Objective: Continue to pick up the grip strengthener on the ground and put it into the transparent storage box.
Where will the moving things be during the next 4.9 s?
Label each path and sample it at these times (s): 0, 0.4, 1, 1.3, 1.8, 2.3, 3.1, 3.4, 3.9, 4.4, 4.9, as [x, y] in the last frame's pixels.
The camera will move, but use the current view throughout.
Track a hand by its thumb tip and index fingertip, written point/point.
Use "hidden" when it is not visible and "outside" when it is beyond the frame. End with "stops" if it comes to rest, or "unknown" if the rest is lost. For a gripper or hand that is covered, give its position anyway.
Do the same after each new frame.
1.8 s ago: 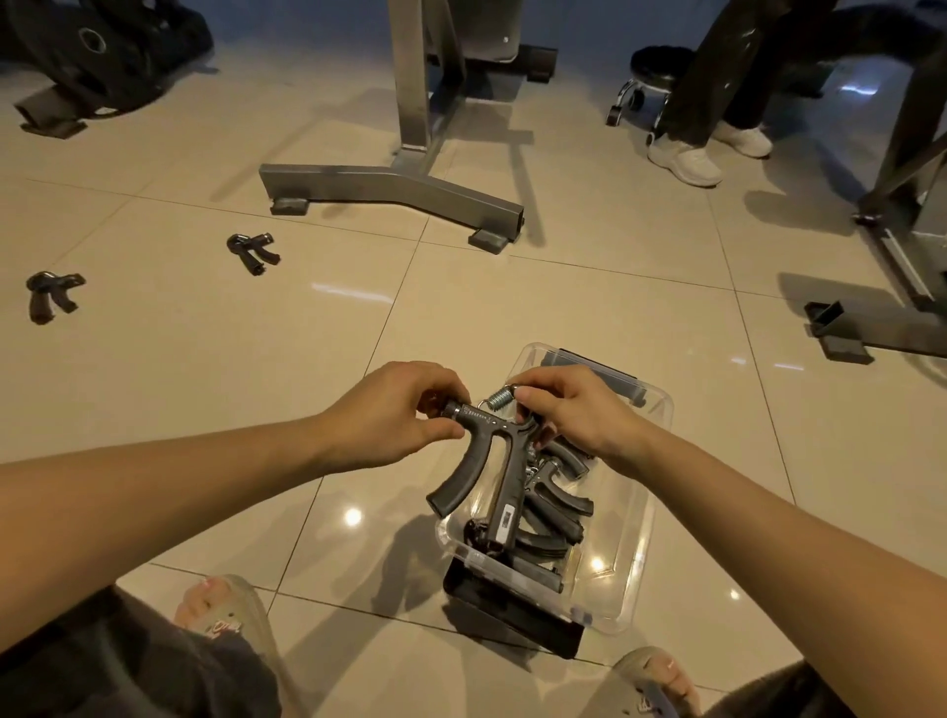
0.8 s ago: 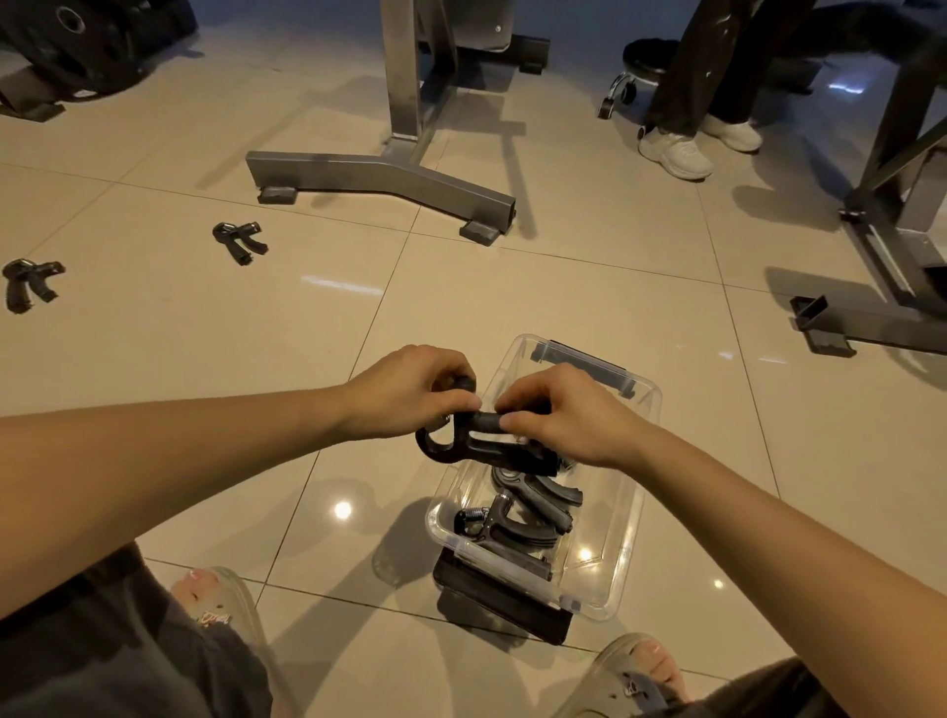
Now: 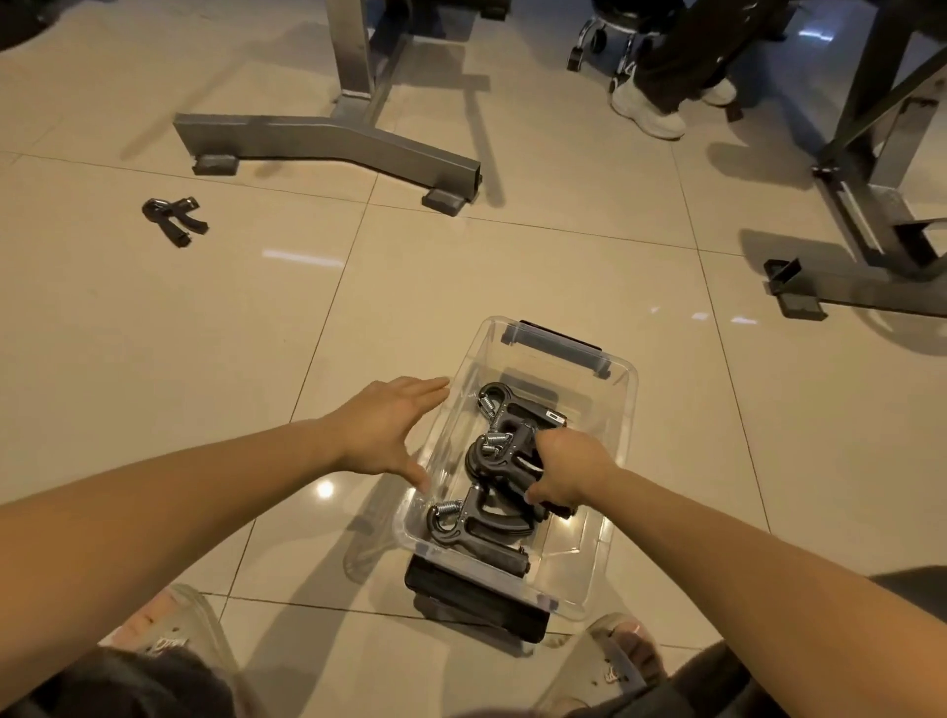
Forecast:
dark gray grip strengthener: [175, 219] [175, 219] [175, 219] [175, 219] [175, 219] [175, 219] [175, 219] [175, 219] [176, 216] [126, 233] outside
left hand: [436, 491]/[450, 387] [424, 506]/[456, 386] [423, 505]/[454, 387] [403, 470]/[409, 401] [65, 489]/[89, 436] outside outside outside outside outside outside
right hand: [524, 496]/[539, 459] [513, 493]/[526, 460] [509, 497]/[525, 456] [504, 428]/[514, 420] [199, 371]/[214, 365] outside [43, 214]/[66, 210] [122, 221]/[140, 215] [168, 236]/[191, 220] [112, 248]/[142, 234] outside

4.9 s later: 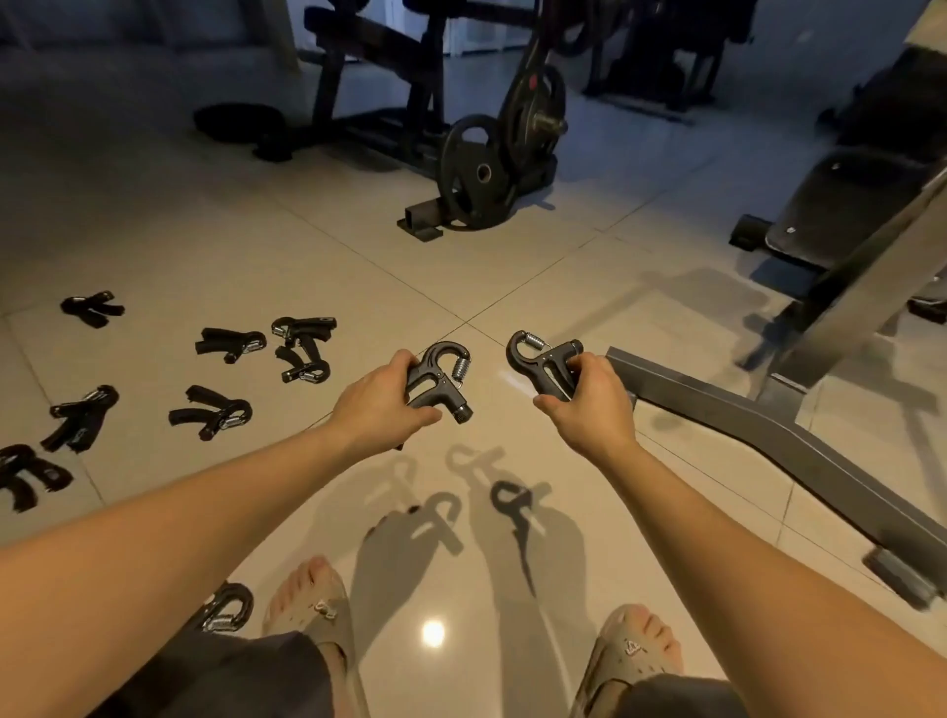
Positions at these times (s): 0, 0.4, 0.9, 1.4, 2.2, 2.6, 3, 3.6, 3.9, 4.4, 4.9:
dark gray grip strengthener: [545, 364] [605, 495] outside hidden hidden hidden outside outside outside outside outside
dark gray grip strengthener: [436, 382] [458, 536] outside hidden hidden outside outside outside outside outside outside
left hand: [440, 406]/[418, 372] [447, 625]/[450, 525] unknown
right hand: [534, 395]/[564, 367] [605, 580]/[646, 501] unknown

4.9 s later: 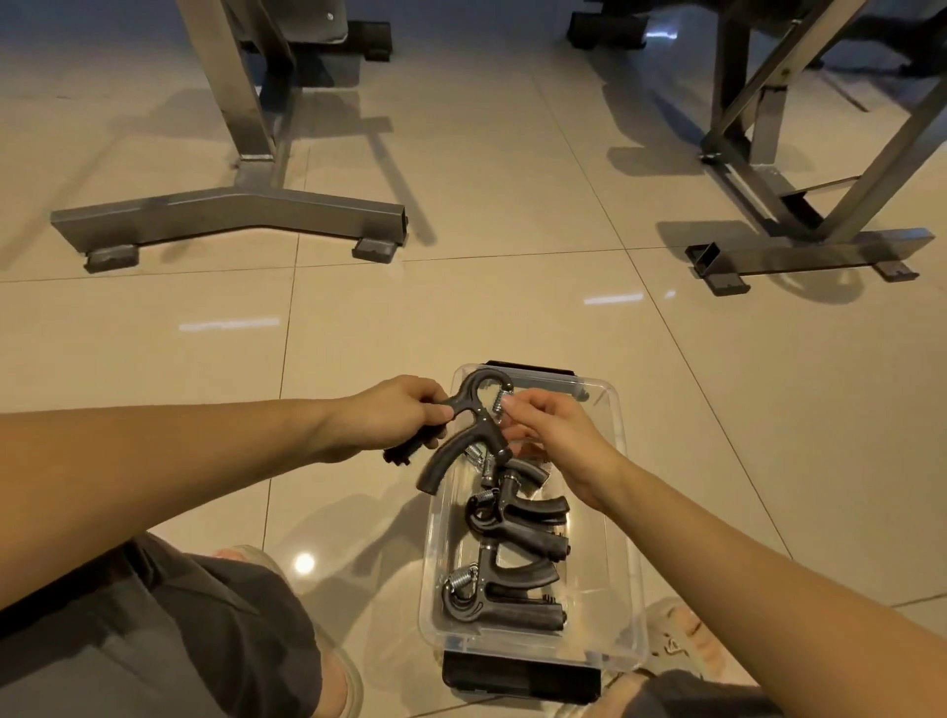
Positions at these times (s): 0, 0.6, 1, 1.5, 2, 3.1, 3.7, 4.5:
dark gray grip strengthener: [459, 425] [514, 455] [526, 428] [508, 412] [515, 401] [496, 448] [494, 455] hidden
left hand: [450, 408]/[447, 424] [476, 416]/[499, 384] [477, 405]/[490, 384] [472, 386]/[476, 386] [480, 369]/[478, 369] [451, 474]/[463, 383] [430, 454]/[422, 375] outside
right hand: [502, 399]/[498, 411] [501, 389]/[486, 404] [506, 388]/[488, 401] [539, 374]/[514, 384] [531, 424]/[534, 378] [519, 464]/[522, 436] [505, 419]/[505, 395] outside

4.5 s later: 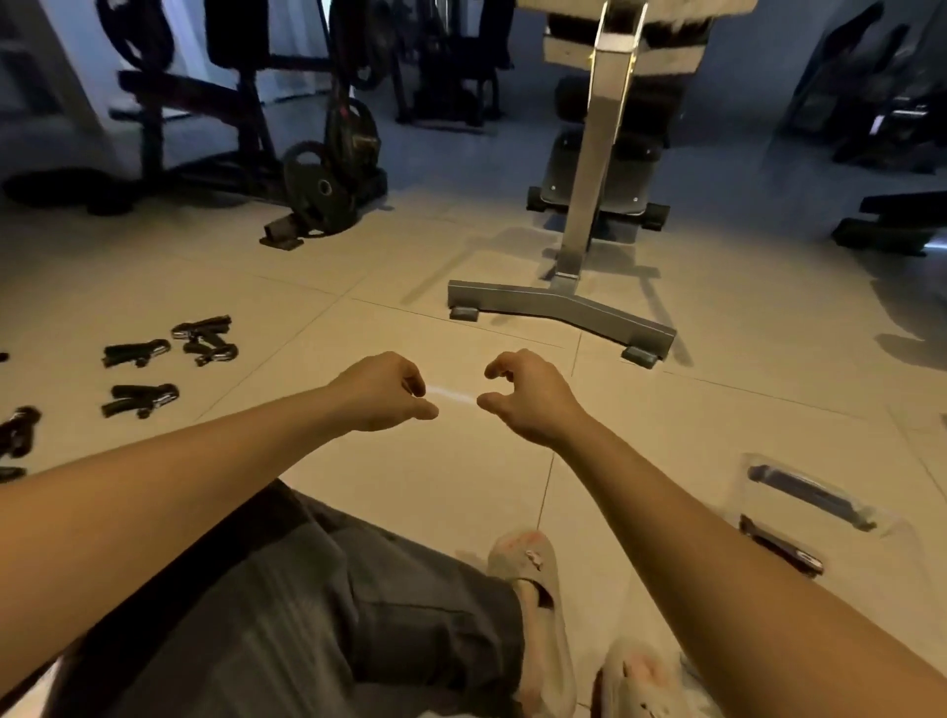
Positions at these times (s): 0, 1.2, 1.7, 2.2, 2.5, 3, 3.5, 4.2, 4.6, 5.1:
dark gray grip strengthener: hidden [143, 490] [176, 504] [182, 448] [209, 393] [396, 354] [663, 453] outside [922, 568] [803, 576]
dark gray grip strengthener: hidden [17, 630] [64, 626] [93, 506] [124, 449] [297, 406] [558, 499] [853, 555] [797, 537] [740, 541]
left hand: [440, 407]/[424, 391] [48, 602]/[11, 593] [80, 653]/[44, 646] [107, 539]/[82, 520] [133, 494]/[112, 455] [303, 448]/[279, 400] [534, 540]/[516, 465] [820, 592]/[797, 519] [763, 561]/[756, 511] [725, 567]/[716, 529]
right hand: [478, 393]/[485, 369] [136, 516]/[153, 496] [176, 516]/[200, 492] [180, 461]/[206, 443] [206, 405]/[227, 388] [391, 366]/[413, 343] [630, 458]/[655, 415] outside [872, 566]/[903, 556] [767, 579]/[795, 572]

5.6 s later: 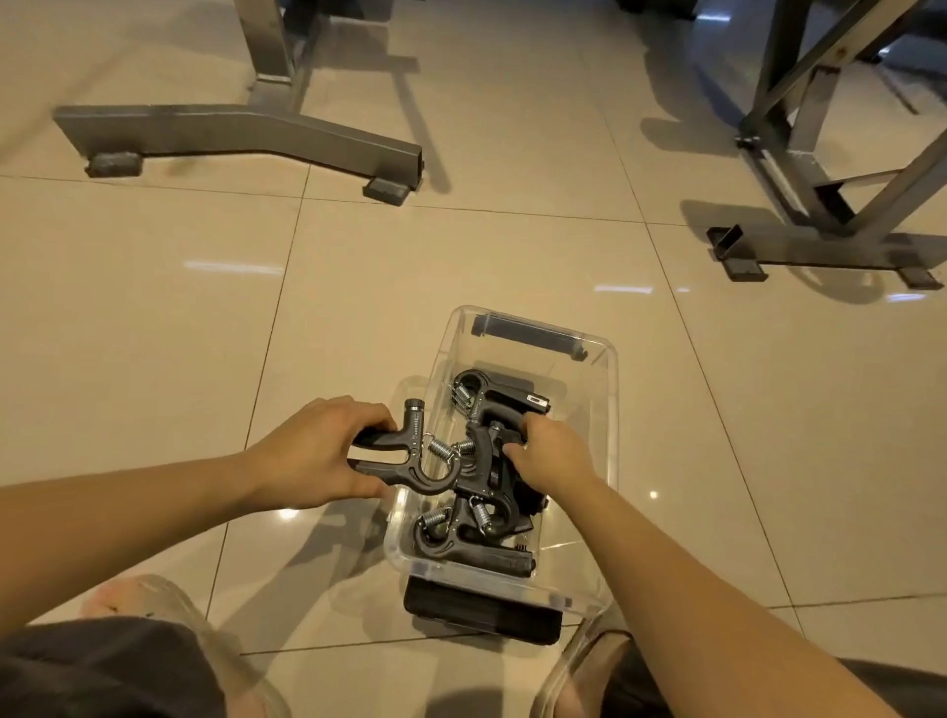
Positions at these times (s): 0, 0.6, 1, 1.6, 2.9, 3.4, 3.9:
dark gray grip strengthener: [410, 452] [408, 453] [408, 454] [414, 455] [439, 394] [474, 435] [457, 353]
left hand: [399, 491]/[395, 441] [399, 492]/[391, 444] [399, 496]/[392, 445] [402, 498]/[394, 447] [449, 433]/[418, 402] [442, 409]/[440, 396] [430, 354]/[413, 341]
right hand: [508, 443]/[517, 429] [513, 497]/[471, 427] [516, 506]/[486, 441] [508, 490]/[532, 439] [478, 384]/[480, 389] [482, 359]/[472, 360] [439, 390]/[461, 360]

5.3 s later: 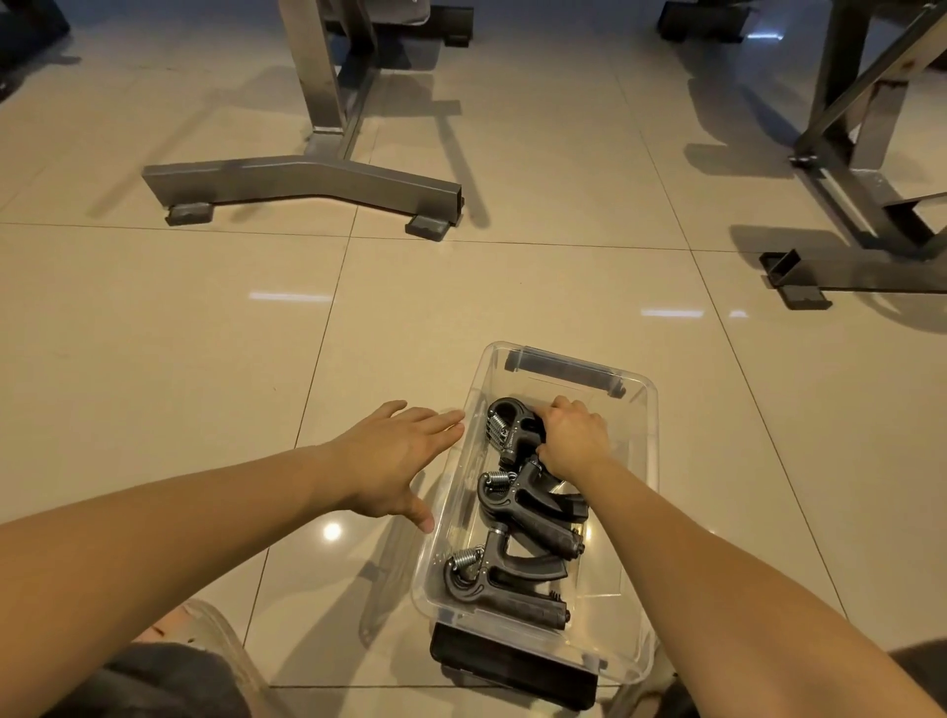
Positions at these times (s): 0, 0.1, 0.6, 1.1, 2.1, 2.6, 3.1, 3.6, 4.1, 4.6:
dark gray grip strengthener: [519, 432] [519, 432] [512, 453] hidden hidden hidden hidden hidden hidden hidden
left hand: [441, 522]/[469, 417] [440, 524]/[469, 417] [427, 500]/[435, 419] [13, 494]/[39, 414] outside outside outside outside outside outside
right hand: [547, 443]/[537, 411] [552, 441]/[542, 410] [529, 419]/[533, 397] [84, 402]/[114, 361] outside outside outside outside outside outside

